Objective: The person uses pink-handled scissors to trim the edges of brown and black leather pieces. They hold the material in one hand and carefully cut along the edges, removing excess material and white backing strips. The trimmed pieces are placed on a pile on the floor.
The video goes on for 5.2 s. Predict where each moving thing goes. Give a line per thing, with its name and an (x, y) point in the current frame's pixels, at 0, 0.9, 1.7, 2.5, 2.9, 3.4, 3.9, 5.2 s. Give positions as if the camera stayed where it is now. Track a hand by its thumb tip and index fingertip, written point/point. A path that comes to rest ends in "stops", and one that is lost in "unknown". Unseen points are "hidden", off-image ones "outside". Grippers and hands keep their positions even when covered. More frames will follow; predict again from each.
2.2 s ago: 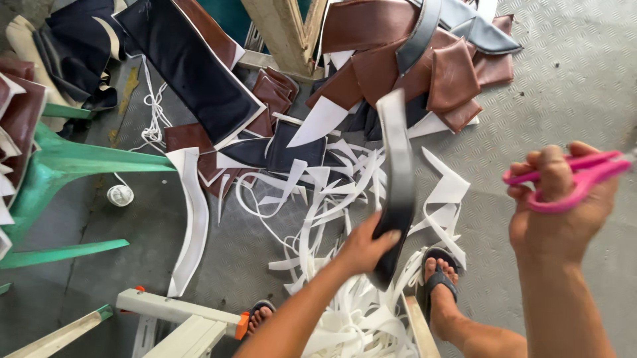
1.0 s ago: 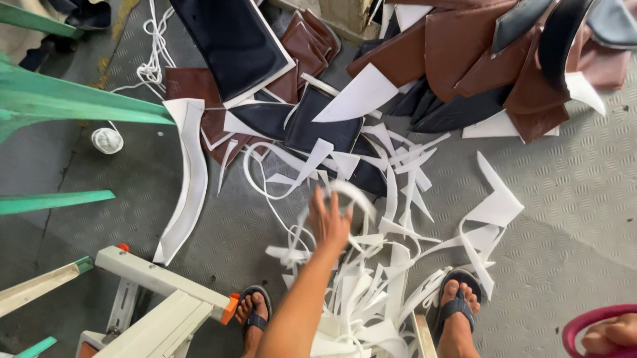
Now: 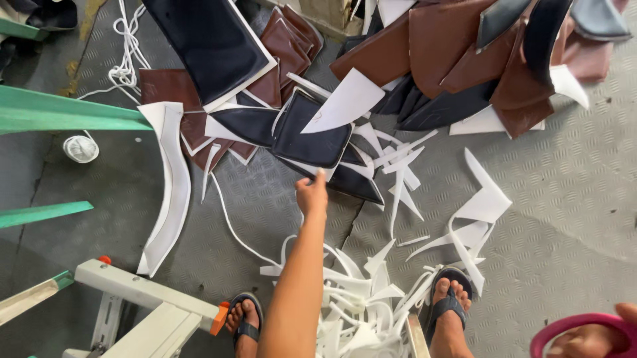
pink-handled scissors: (587, 333) (615, 302) (383, 233) (306, 317) (313, 303) (320, 300) (316, 296) (326, 298)
leaf-shaped black leather piece: (340, 179) (346, 172) (278, 254) (146, 246) (173, 244) (194, 253) (192, 257) (227, 269)
left hand: (324, 173)/(320, 185) (318, 166)/(318, 166) (242, 217)/(237, 197) (230, 213)/(225, 201) (249, 219)/(247, 210) (264, 229)/(260, 223) (262, 229)/(255, 224) (253, 229)/(250, 215)
right hand: (593, 339)/(605, 305) (557, 316)/(571, 279) (364, 274)/(360, 238) outside/(293, 322) outside/(302, 310) (308, 357)/(304, 307) (306, 346)/(306, 311) (314, 346)/(318, 317)

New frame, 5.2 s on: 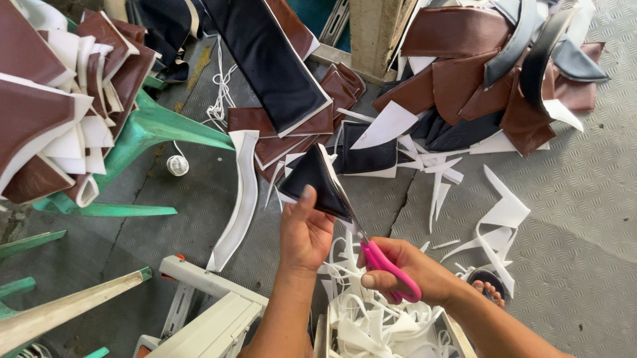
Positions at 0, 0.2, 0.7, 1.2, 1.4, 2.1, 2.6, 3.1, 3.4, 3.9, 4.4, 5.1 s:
pink-handled scissors: (370, 248) (368, 246) (370, 244) (372, 242) (378, 240) (385, 234) (389, 231) (390, 243) (382, 245) (387, 237) (388, 239) (393, 235)
leaf-shaped black leather piece: (316, 185) (309, 182) (310, 180) (314, 182) (321, 181) (335, 187) (341, 187) (332, 192) (312, 180) (325, 188) (329, 191) (337, 194)
left hand: (315, 193)/(312, 185) (320, 190)/(318, 179) (327, 196)/(320, 178) (331, 199)/(321, 181) (343, 202)/(338, 187) (357, 213)/(352, 190) (363, 220)/(357, 189) (328, 195)/(329, 175) (328, 199)/(318, 173) (345, 209)/(335, 182) (344, 211)/(334, 184) (350, 218)/(340, 189)
right hand: (363, 278)/(363, 270) (367, 280)/(359, 267) (374, 275)/(358, 264) (367, 273)/(361, 264) (373, 268)/(362, 255) (379, 258)/(382, 256) (386, 255)/(386, 252) (397, 272)/(387, 267) (395, 281)/(376, 270) (392, 270)/(377, 259) (391, 269)/(385, 264) (400, 267)/(387, 261)

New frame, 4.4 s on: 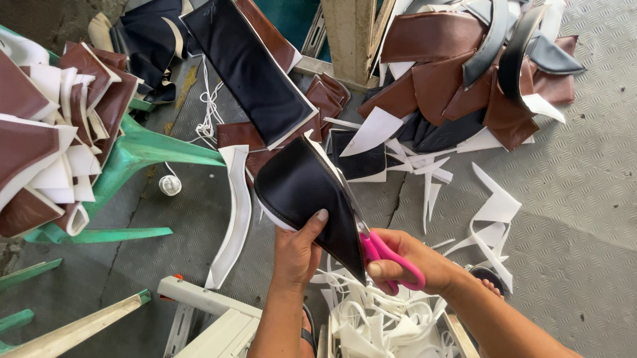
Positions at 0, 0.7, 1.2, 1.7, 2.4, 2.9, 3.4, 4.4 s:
pink-handled scissors: (368, 239) (373, 235) (388, 253) (387, 254) (386, 249) (390, 245) (383, 256) (381, 253)
leaf-shaped black leather piece: (309, 196) (317, 199) (321, 214) (301, 203) (300, 198) (312, 202) (307, 215) (300, 206)
left hand: (325, 214)/(313, 189) (332, 221)/(320, 193) (254, 212)/(306, 188) (289, 205)/(281, 182) (295, 208)/(288, 189) (310, 213)/(310, 198) (294, 210)/(292, 191) (296, 213)/(293, 193)
right hand: (372, 268)/(368, 264) (380, 265)/(370, 260) (402, 287)/(390, 278) (390, 287)/(373, 270) (374, 276)/(375, 262) (378, 268)/(365, 255) (379, 286)/(354, 261) (371, 283)/(358, 263)

